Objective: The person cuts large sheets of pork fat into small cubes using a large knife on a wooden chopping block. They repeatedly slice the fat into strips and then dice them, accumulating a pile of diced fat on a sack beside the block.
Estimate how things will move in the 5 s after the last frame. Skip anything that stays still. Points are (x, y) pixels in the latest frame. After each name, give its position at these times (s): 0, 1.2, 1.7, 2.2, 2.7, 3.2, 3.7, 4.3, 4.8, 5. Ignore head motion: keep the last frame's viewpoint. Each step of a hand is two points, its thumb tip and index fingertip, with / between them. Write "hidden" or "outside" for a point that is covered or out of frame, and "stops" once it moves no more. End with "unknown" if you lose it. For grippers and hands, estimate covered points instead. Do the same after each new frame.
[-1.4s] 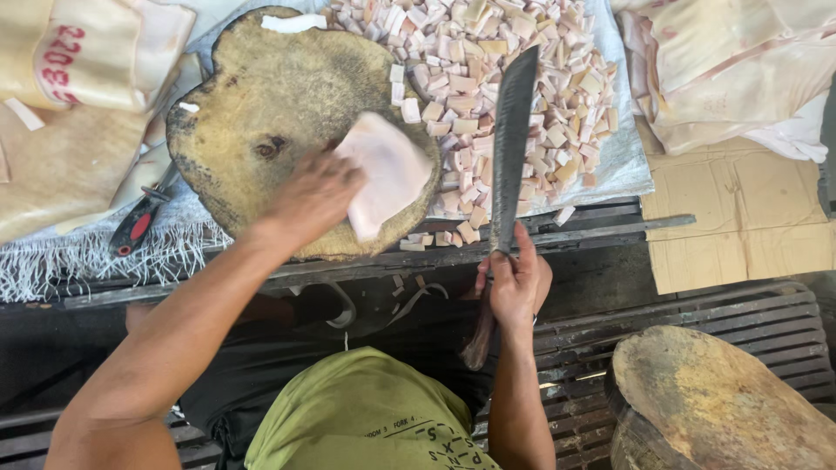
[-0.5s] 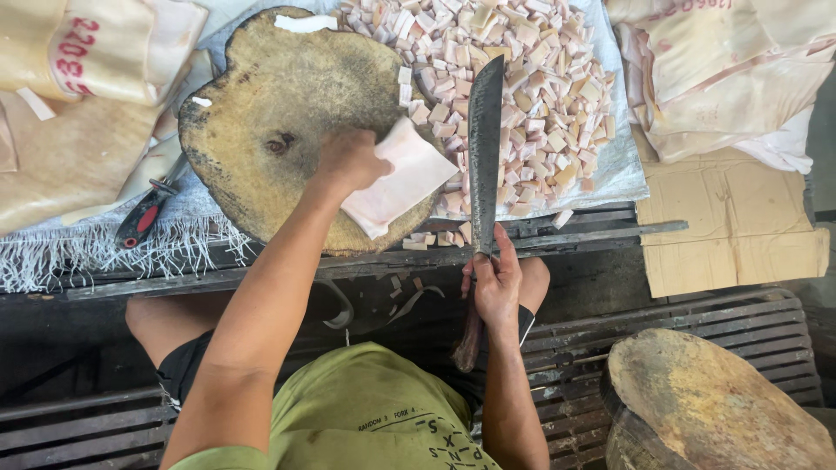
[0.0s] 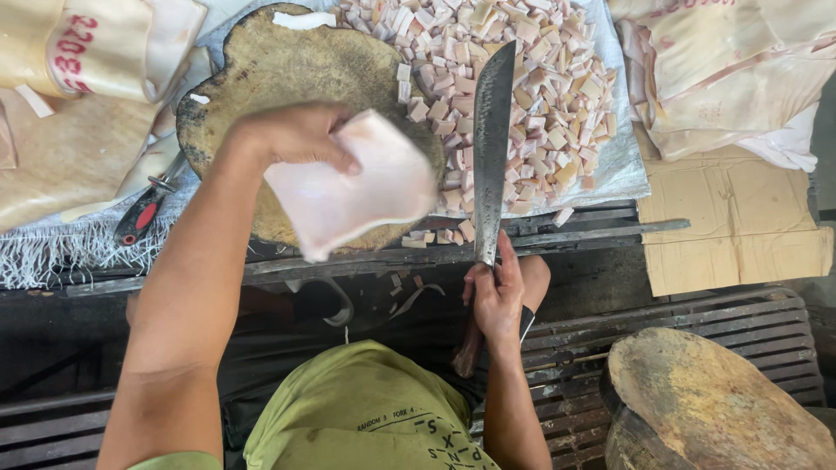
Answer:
large machete knife: (489, 193) (518, 158) (394, 184) (384, 182) (406, 195) (362, 197) (367, 216) (357, 183) (387, 171) (357, 192)
pale pink slab of pork fat: (353, 185) (345, 202) (356, 203) (352, 198) (326, 206) (327, 209) (331, 217) (273, 209) (340, 191) (335, 194)
left hand: (351, 175)/(351, 137) (348, 219)/(314, 156) (350, 200)/(339, 157) (337, 162)/(330, 157) (329, 167)/(313, 150) (302, 191)/(292, 176) (305, 197)/(294, 181) (281, 173)/(282, 170) (316, 178)/(300, 153) (316, 177)/(301, 157)
right hand: (482, 270)/(501, 229) (457, 276)/(471, 269) (423, 261)/(425, 218) (427, 250)/(419, 207) (435, 284)/(440, 242) (401, 286)/(400, 240) (410, 292)/(407, 246) (400, 269)/(396, 220) (423, 260)/(427, 218) (409, 271)/(401, 227)

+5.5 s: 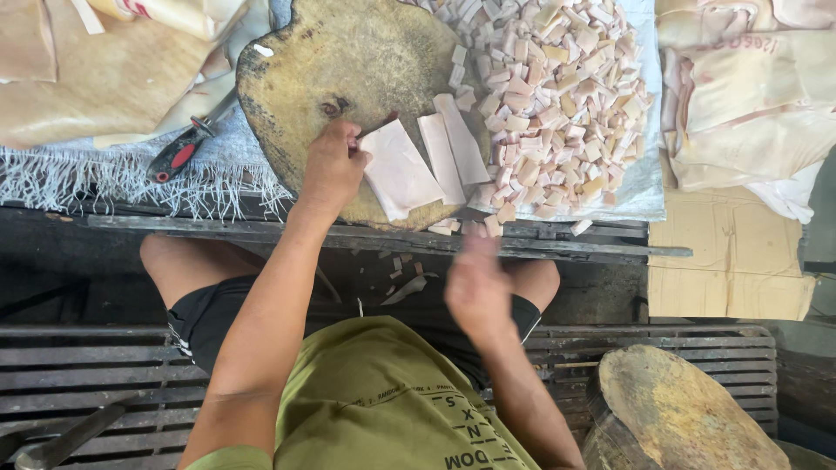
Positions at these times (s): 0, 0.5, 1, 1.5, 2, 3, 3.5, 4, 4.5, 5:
large machete knife: (417, 178) (428, 183) (414, 192) (455, 188) (526, 172) (509, 160) (503, 164) (474, 174) (507, 174) (499, 205)
pale pink slab of pork fat: (398, 170) (387, 195) (371, 194) (389, 197) (397, 197) (395, 201) (393, 196) (389, 199) stops
tapered pork fat strip: (462, 140) (462, 140) (462, 140) (480, 146) (485, 134) stops
rectangular pork fat strip: (441, 159) (441, 159) (441, 159) (436, 137) (465, 135) stops
rectangular pork fat strip: hidden (411, 163) (411, 163) (428, 133) (442, 138) (442, 138) (442, 138) (442, 138) (450, 143) (439, 106)
left hand: (365, 155)/(355, 135) (380, 183)/(376, 157) (358, 184)/(354, 172) (375, 202)/(371, 182) (382, 220)/(380, 190) (377, 224)/(371, 198) (378, 215)/(374, 194) (382, 215)/(373, 194) (415, 152)/(436, 128) (406, 110)/(403, 111)
right hand: (471, 255)/(477, 222) (450, 262)/(458, 222) (458, 279)/(459, 240) (474, 279)/(486, 240) (505, 288)/(538, 262) (504, 292)/(526, 259) (492, 290)/(522, 256) (475, 295)/(502, 260) (501, 274)/(522, 234) (501, 289)/(522, 251)

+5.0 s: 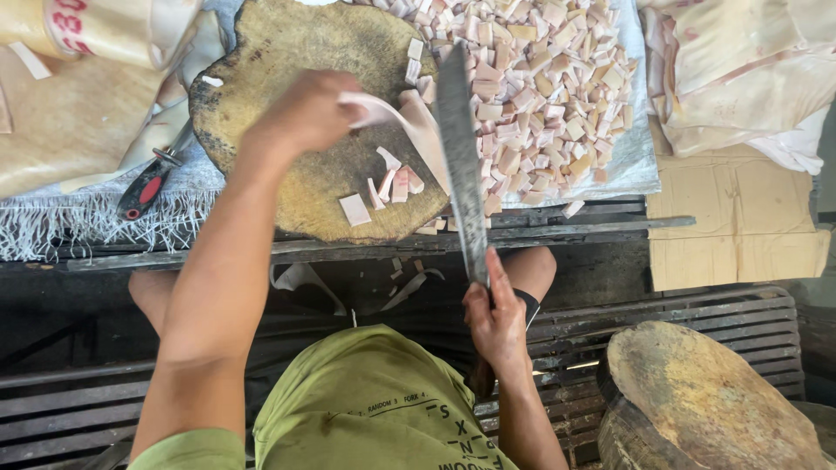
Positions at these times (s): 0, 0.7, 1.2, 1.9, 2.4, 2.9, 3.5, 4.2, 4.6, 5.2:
large machete knife: (466, 202) (422, 193) (398, 195) (425, 169) (412, 181) (415, 182) (453, 169) (480, 200) (485, 205) (381, 241)
rectangular pork fat strip: (426, 146) (426, 146) (426, 146) (426, 146) (426, 146) (426, 146) (426, 146) (424, 114) (430, 123) (284, 99)
rectangular pork fat strip: (381, 111) (361, 208) (357, 211) (356, 214) (354, 218) (357, 216) (357, 217) (366, 214) stops
left hand: (357, 117)/(357, 119) (344, 212)/(346, 193) (331, 217)/(332, 201) (332, 217)/(336, 200) (334, 217)/(336, 206) (345, 213)/(339, 202) (348, 219)/(333, 210) (413, 133)/(444, 106) (415, 140)/(420, 138) (290, 108)/(285, 82)
right hand: (478, 288)/(494, 248) (450, 279)/(455, 238) (439, 290)/(439, 248) (458, 290)/(469, 252) (450, 295)/(457, 256) (451, 299)/(460, 262) (450, 306)/(466, 273) (481, 265)/(494, 230) (483, 269)/(497, 233) (436, 316)/(431, 275)

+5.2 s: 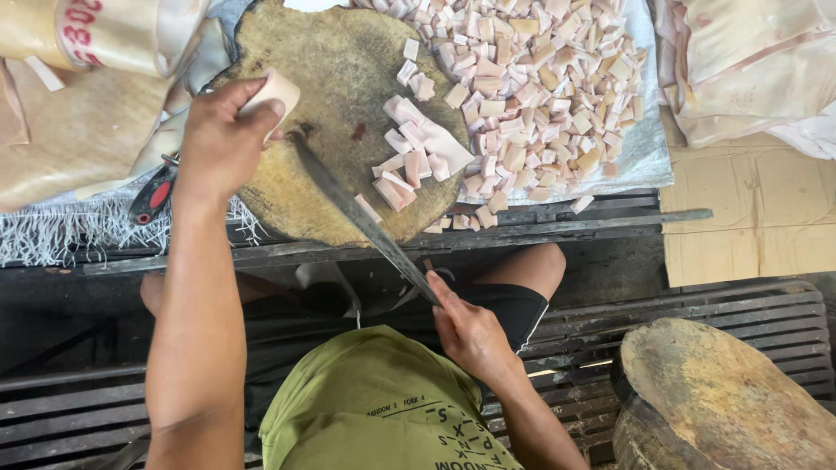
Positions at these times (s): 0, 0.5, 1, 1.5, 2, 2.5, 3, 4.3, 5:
large machete knife: (381, 239) (441, 188) (411, 197) (409, 203) (424, 192) (430, 185) (431, 186) (513, 203) (414, 238)
tapered pork fat strip: (434, 133) (434, 133) (434, 133) (434, 133) (434, 133) (434, 133) (434, 133) (461, 142) (291, 71)
rectangular pork fat strip: (272, 99) (381, 204) (366, 214) (366, 218) (368, 213) (370, 212) (367, 209) (374, 210) (374, 210)
left hand: (285, 107)/(280, 80) (362, 233)/(369, 204) (340, 238)/(333, 207) (347, 238)/(338, 211) (356, 230)/(348, 205) (366, 228)/(358, 206) (368, 227)/(355, 201) (449, 145)/(440, 115) (294, 64)/(275, 38)
right hand: (438, 314)/(432, 273) (463, 267)/(473, 224) (453, 293)/(453, 250) (450, 291)/(453, 248) (458, 296)/(468, 255) (463, 302)/(475, 264) (464, 304)/(477, 266) (500, 275)/(524, 239) (453, 324)/(459, 282)

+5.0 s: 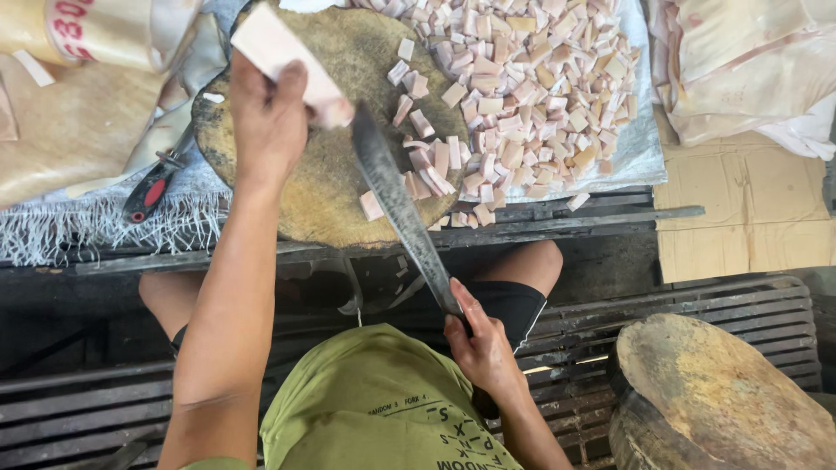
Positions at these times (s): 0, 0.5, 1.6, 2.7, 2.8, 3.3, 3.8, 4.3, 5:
large machete knife: (411, 235) (442, 190) (483, 157) (393, 211) (398, 204) (398, 200) (406, 208) (449, 148) (422, 113)
tapered pork fat strip: (290, 65) (342, 164) (364, 206) (362, 212) (362, 210) (356, 214) hidden hidden hidden
bunch of diced pork fat: hidden hidden (424, 154) (424, 154) (424, 154) (424, 154) (424, 154) (462, 128) hidden
left hand: (291, 61)/(273, 35) (335, 175)/(319, 146) (339, 242)/(334, 213) (337, 250)/(349, 233) (336, 250)/(349, 232) (339, 248)/(350, 233) (342, 243)/(347, 234) (366, 233)/(361, 220) (355, 172)/(358, 144)
right hand: (451, 320)/(457, 278) (464, 276)/(474, 237) (484, 287)/(506, 252) (440, 298)/(439, 256) (445, 296)/(447, 257) (447, 304)/(448, 264) (451, 312)/(461, 269) (492, 230)/(492, 193) (427, 150)/(441, 122)

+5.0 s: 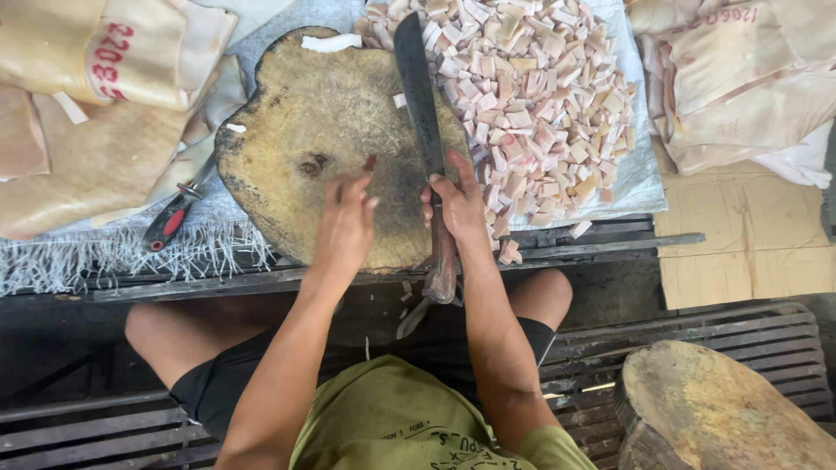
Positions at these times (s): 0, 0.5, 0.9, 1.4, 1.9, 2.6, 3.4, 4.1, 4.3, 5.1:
large machete knife: (430, 144) (446, 119) (440, 147) (350, 128) (331, 143) (331, 143) (331, 143) (331, 143) (331, 143) (342, 157)
large tan sheet of pork skin: (21, 133) (21, 133) (21, 133) (21, 133) (21, 133) (16, 163) outside (5, 168) (53, 219) (222, 211)
left hand: (366, 200)/(369, 174) (472, 152)/(450, 92) (373, 147)/(364, 127) (246, 152)/(230, 130) (63, 206)/(32, 181) (10, 255)/outside outside outside outside (199, 207)/(177, 178)
right hand: (435, 179)/(448, 152) (444, 175)/(457, 151) (432, 184)/(452, 147) (354, 168)/(369, 134) (111, 189)/(111, 153) (9, 162)/(24, 167) (18, 138)/(12, 151) (52, 173)/(35, 163) (85, 243)/(63, 210) (359, 234)/(375, 198)

